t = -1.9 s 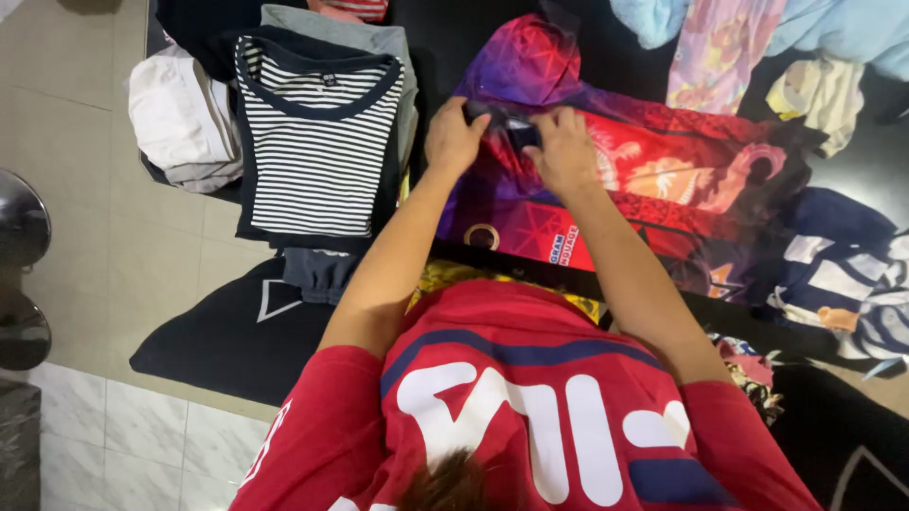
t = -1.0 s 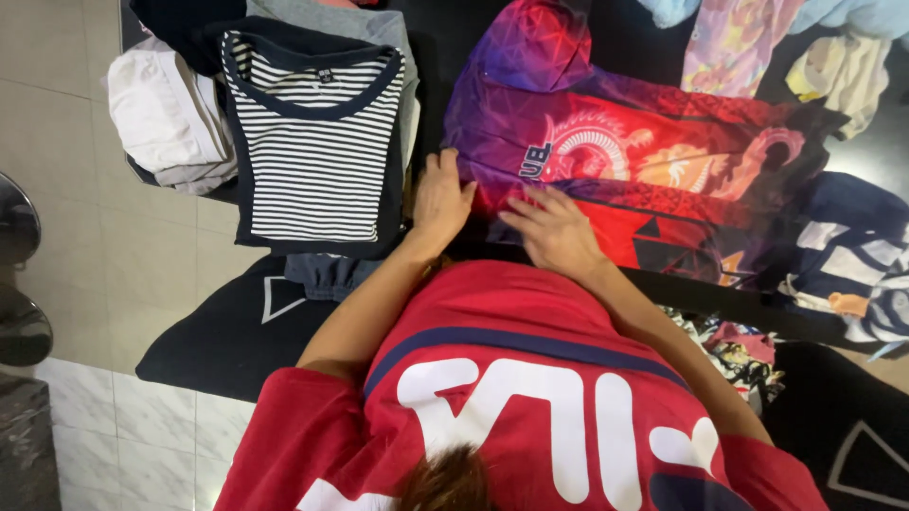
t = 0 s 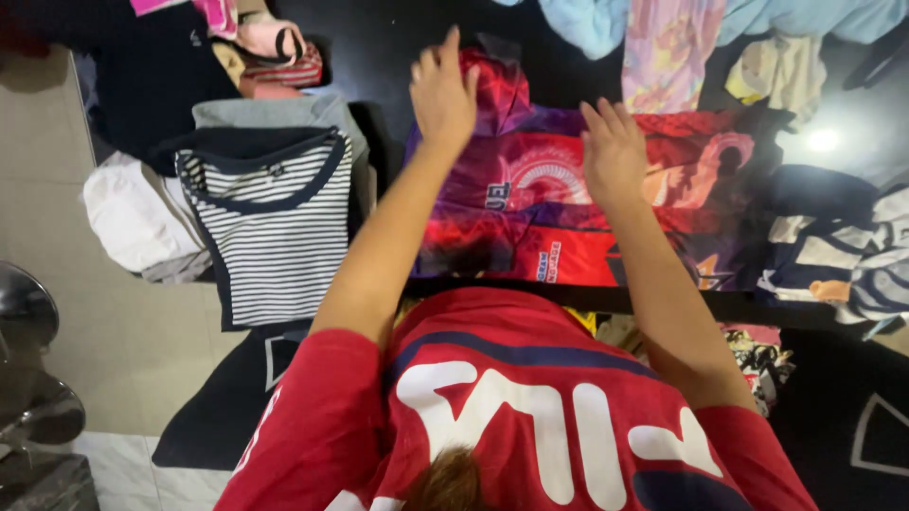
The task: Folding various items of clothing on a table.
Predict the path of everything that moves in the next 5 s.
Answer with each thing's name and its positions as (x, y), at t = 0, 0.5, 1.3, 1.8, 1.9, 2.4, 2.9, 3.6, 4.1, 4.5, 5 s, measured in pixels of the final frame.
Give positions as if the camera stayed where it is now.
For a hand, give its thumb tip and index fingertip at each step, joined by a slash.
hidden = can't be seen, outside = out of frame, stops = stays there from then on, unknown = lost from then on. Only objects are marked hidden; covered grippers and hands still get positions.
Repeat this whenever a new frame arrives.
red and purple jersey: (585, 187) (585, 189) (585, 191) (583, 201) (585, 195) (598, 211) (625, 209) (608, 208) (606, 201) (590, 197) (573, 201)
left hand: (479, 72)/(459, 25) (515, 58)/(510, 55) (460, 13)/(460, 8) (491, 45)/(474, 31) (490, 23)/(487, 13) (434, 210)/(423, 200) (453, 223)/(449, 216) (446, 176)/(446, 173) (482, 169)/(481, 130) (460, 148)/(445, 108) (521, 195)/(531, 160)
right hand: (589, 135)/(590, 102) (517, 97)/(522, 54) (543, 70)/(562, 48) (589, 138)/(598, 131) (599, 132)/(609, 134) (616, 208)/(617, 199) (559, 203)/(551, 180) (530, 183)/(539, 163) (498, 207)/(504, 164) (628, 183)/(650, 153) (660, 198)/(658, 176)

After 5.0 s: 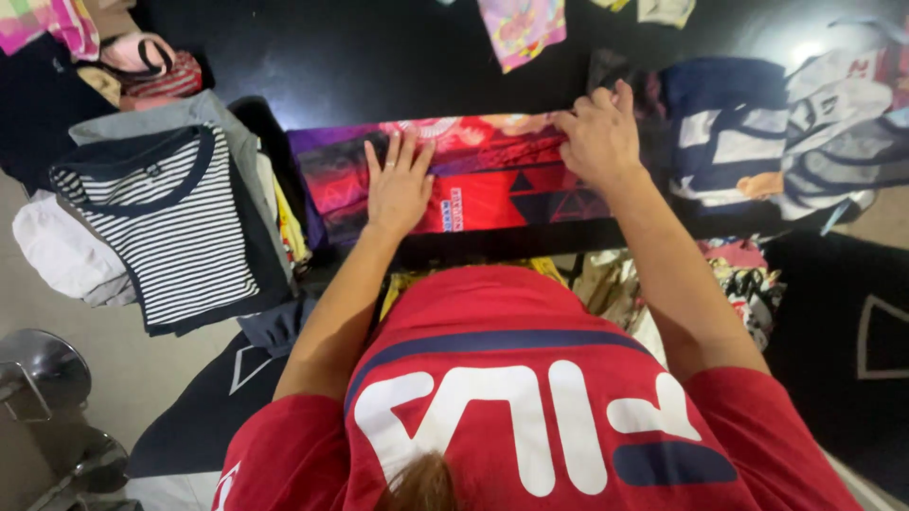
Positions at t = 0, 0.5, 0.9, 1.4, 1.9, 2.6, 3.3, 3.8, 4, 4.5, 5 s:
red and purple jersey: (483, 170) (469, 175) (424, 166) (403, 171) (458, 173) (492, 158) (451, 157) (439, 154) (435, 155) (438, 139) (440, 137)
left hand: (432, 178)/(429, 141) (460, 153)/(478, 137) (459, 204)/(470, 185) (461, 198)/(463, 167) (452, 161)/(424, 121) (489, 182)/(493, 137) (452, 163)/(448, 122) (472, 192)/(474, 148) (478, 199)/(477, 151) (483, 196)/(481, 148) (483, 186)/(485, 177)
right hand: (567, 144)/(559, 122) (565, 142)/(562, 128) (601, 187)/(578, 177) (515, 171)/(526, 123) (546, 131)/(555, 90) (621, 149)/(655, 117) (499, 166)/(516, 126) (501, 171)/(508, 126) (542, 127)/(562, 88) (560, 97)/(600, 68) (558, 133)/(580, 134)

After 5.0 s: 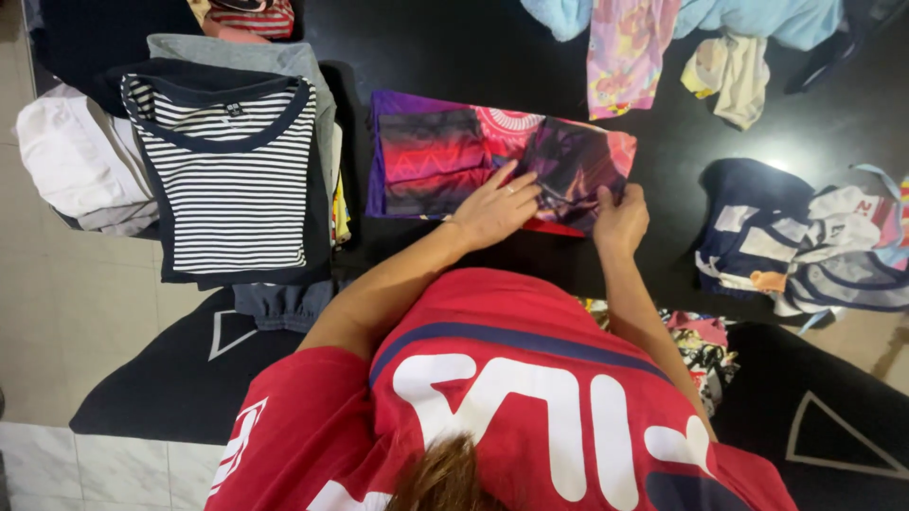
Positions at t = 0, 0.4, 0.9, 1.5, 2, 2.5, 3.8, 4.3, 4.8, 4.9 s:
red and purple jersey: (500, 159) (480, 157) (420, 164) (360, 161) (270, 224) (159, 264) (208, 186) stops
pink cartoon-print shirt: (628, 50) (628, 50) (628, 50) (628, 50) (628, 50) (628, 50) outside outside (523, 126) (516, 135)
left hand: (524, 216)/(528, 208) (496, 195)/(503, 179) (421, 199)/(408, 166) (440, 169)/(407, 138) (318, 206)/(315, 184) (224, 280)/(201, 274) (342, 169)/(301, 124) (556, 88)/(508, 21) (465, 159)/(466, 143) (454, 157)/(453, 146)
right hand: (601, 189)/(619, 196) (556, 174)/(577, 139) (465, 173)/(478, 138) (417, 201)/(406, 170) (385, 175)/(352, 164) (277, 207)/(269, 171) (587, 94)/(656, 56) (504, 214)/(503, 217) (570, 141)/(582, 115) (550, 136)/(569, 92)

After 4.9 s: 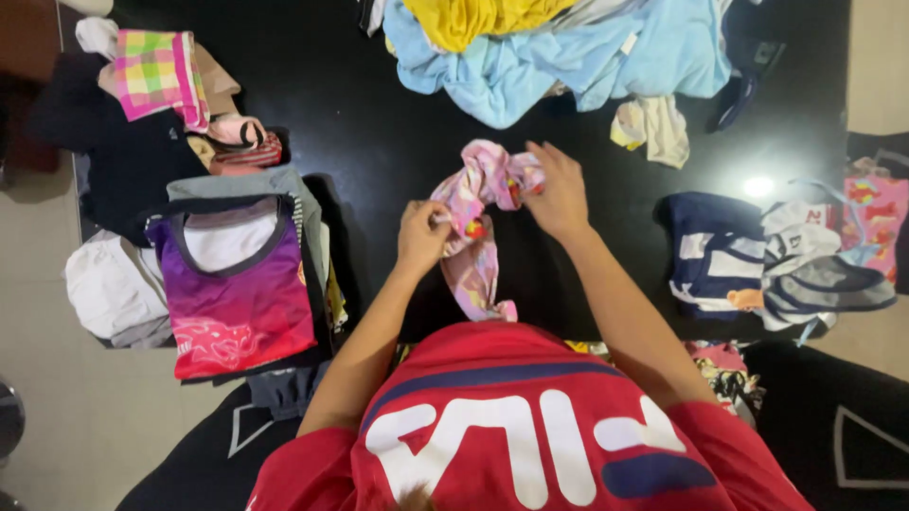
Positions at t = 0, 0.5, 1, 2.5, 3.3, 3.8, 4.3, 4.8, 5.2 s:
pink cartoon-print shirt: (480, 196) (484, 173) (507, 117) (512, 123) (522, 158) (526, 193) (525, 215) (522, 208) (520, 207)
left hand: (446, 221)/(444, 211) (388, 143)/(396, 143) (464, 241)/(449, 237) (502, 201)/(502, 202) (491, 213)/(503, 204) (484, 204)/(497, 195) (488, 202)/(500, 191) (496, 201)/(500, 188) (481, 203)/(493, 199)
right hand: (527, 188)/(534, 149) (612, 138)/(603, 148) (474, 281)/(477, 251) (519, 235)/(532, 195) (555, 233)/(545, 214) (524, 248)/(531, 218) (558, 234)/(571, 205) (551, 224)/(556, 223) (539, 238)/(538, 230)

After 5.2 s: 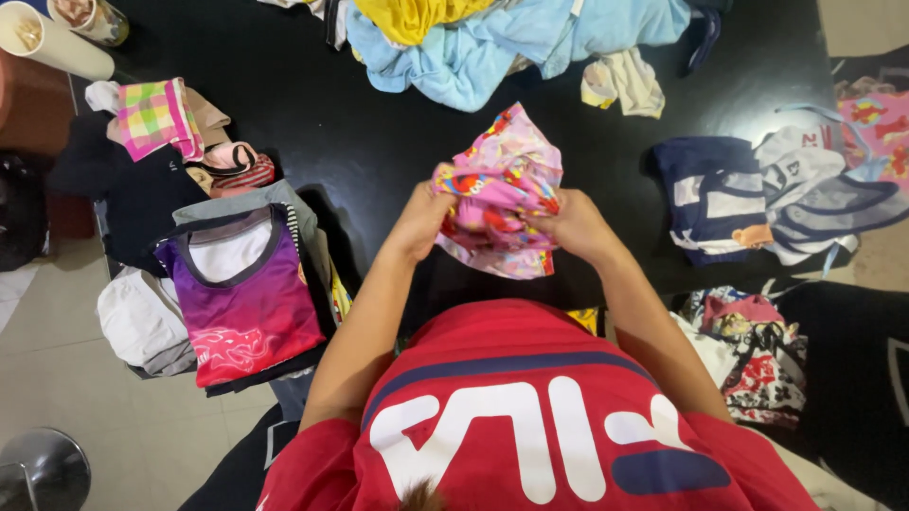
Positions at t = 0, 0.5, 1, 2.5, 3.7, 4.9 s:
pink cartoon-print shirt: (503, 193) (501, 191) (512, 189) (491, 179) (481, 185) (498, 192)
left hand: (461, 195)/(473, 190) (479, 182)/(491, 174) (454, 204)/(447, 194) (417, 166)/(417, 165) (442, 195)/(449, 190) (431, 203)/(432, 194)
right hand: (526, 220)/(525, 212) (516, 203)/(509, 192) (667, 121)/(669, 122) (566, 171)/(568, 151) (517, 207)/(515, 180) (555, 141)/(570, 133)

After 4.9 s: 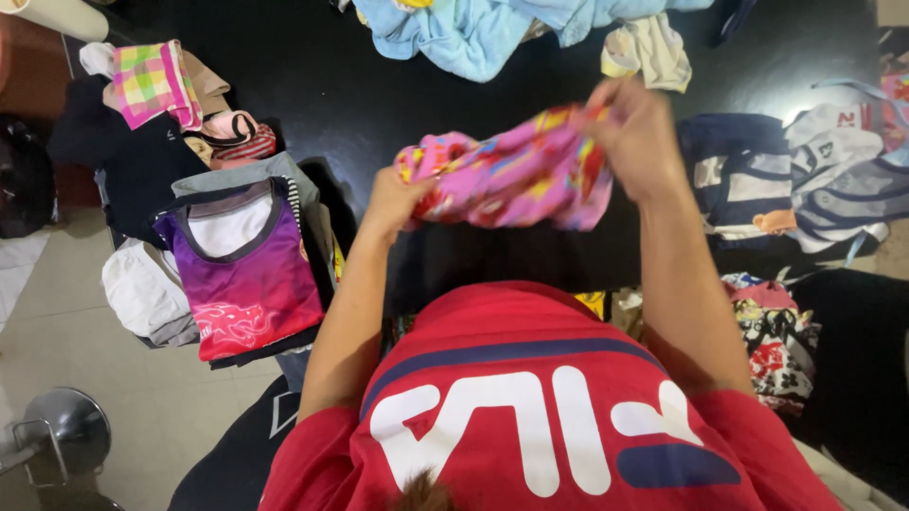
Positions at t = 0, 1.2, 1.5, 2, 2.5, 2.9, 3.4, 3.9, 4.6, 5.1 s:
pink cartoon-print shirt: (511, 173) (507, 185) (495, 169) (542, 175) (580, 159) (571, 154) (522, 153) (522, 162) (534, 170) (555, 162)
left hand: (441, 184)/(442, 175) (484, 116)/(484, 124) (467, 120)/(469, 131) (444, 182)/(441, 143) (417, 134)/(420, 107) (375, 125)/(384, 144) (389, 58)/(365, 9) (481, 244)/(476, 235) (432, 171)/(438, 163) (459, 207)/(473, 201)
right hand: (573, 121)/(590, 112) (532, 210)/(552, 175) (536, 190)/(571, 164) (662, 148)/(667, 118) (745, 145)/(770, 116) (815, 149)/(823, 125) (660, 95)/(732, 19) (620, 193)/(619, 197) (700, 132)/(697, 128) (753, 148)/(745, 151)

